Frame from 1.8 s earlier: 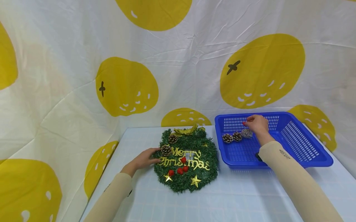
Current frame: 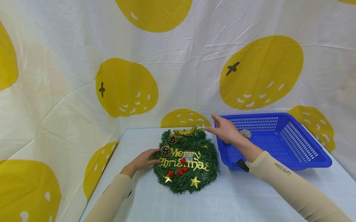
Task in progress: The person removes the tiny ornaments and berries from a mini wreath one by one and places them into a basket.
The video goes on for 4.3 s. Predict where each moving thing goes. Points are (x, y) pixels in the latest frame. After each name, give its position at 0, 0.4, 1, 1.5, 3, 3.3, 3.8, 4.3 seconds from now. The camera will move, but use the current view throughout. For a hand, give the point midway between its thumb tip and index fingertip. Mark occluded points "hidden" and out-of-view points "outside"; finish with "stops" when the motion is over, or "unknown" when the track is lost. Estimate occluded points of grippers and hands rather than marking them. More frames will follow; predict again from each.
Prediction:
small red berry ornament: (183, 161) (183, 161) (183, 161) (183, 161) (183, 161) (183, 161) (183, 160) (187, 147)
right hand: (209, 121) (198, 134) (188, 148) (184, 155) (180, 161) (180, 162) (181, 161) (185, 149)

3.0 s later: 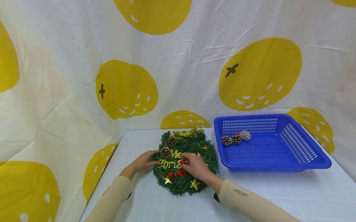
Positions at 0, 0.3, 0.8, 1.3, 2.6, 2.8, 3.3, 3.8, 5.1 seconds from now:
small red berry ornament: (182, 162) (182, 162) (182, 161) (186, 149) (205, 121) (208, 120) (218, 118) (229, 116) (247, 124)
right hand: (180, 163) (180, 163) (180, 162) (184, 150) (205, 120) (209, 119) (219, 116) (230, 115) (249, 123)

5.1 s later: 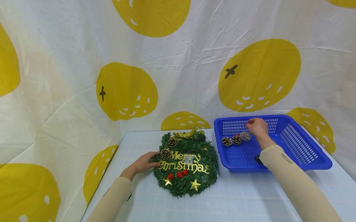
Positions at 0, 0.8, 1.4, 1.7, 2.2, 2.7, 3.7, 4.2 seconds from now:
small red berry ornament: (247, 125) (238, 133) stops
right hand: (249, 124) (246, 122) (230, 119) (223, 121) (211, 130) (198, 146) (185, 167) (182, 172)

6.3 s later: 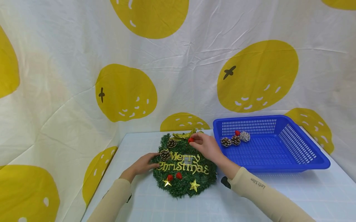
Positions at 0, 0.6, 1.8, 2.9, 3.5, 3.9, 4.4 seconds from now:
small red berry ornament: (191, 141) (201, 122) (227, 115) (242, 124) (240, 135) stops
right hand: (189, 142) (199, 125) (227, 116) (244, 125) (242, 122) (231, 117) (211, 127)

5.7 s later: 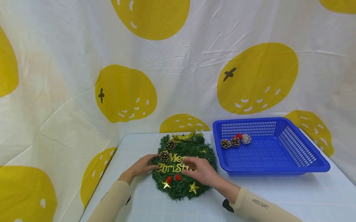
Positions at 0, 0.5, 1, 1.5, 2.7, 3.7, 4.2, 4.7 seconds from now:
small red berry ornament: (178, 178) (178, 178) (178, 177) (178, 177) (189, 143) (205, 122) (214, 118) (221, 118)
right hand: (181, 168) (177, 175) (174, 178) (174, 180) (186, 145) (202, 123) (212, 119) (220, 119)

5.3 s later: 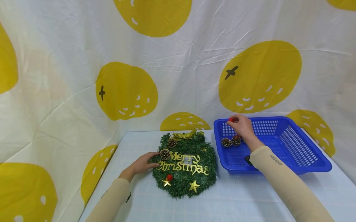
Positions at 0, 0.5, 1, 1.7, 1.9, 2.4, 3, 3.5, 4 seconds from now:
small red berry ornament: (231, 120) (233, 127) (223, 138) stops
right hand: (229, 121) (232, 129) (231, 129) (218, 119) (212, 122) (200, 133) (190, 151) (181, 162) (174, 169)

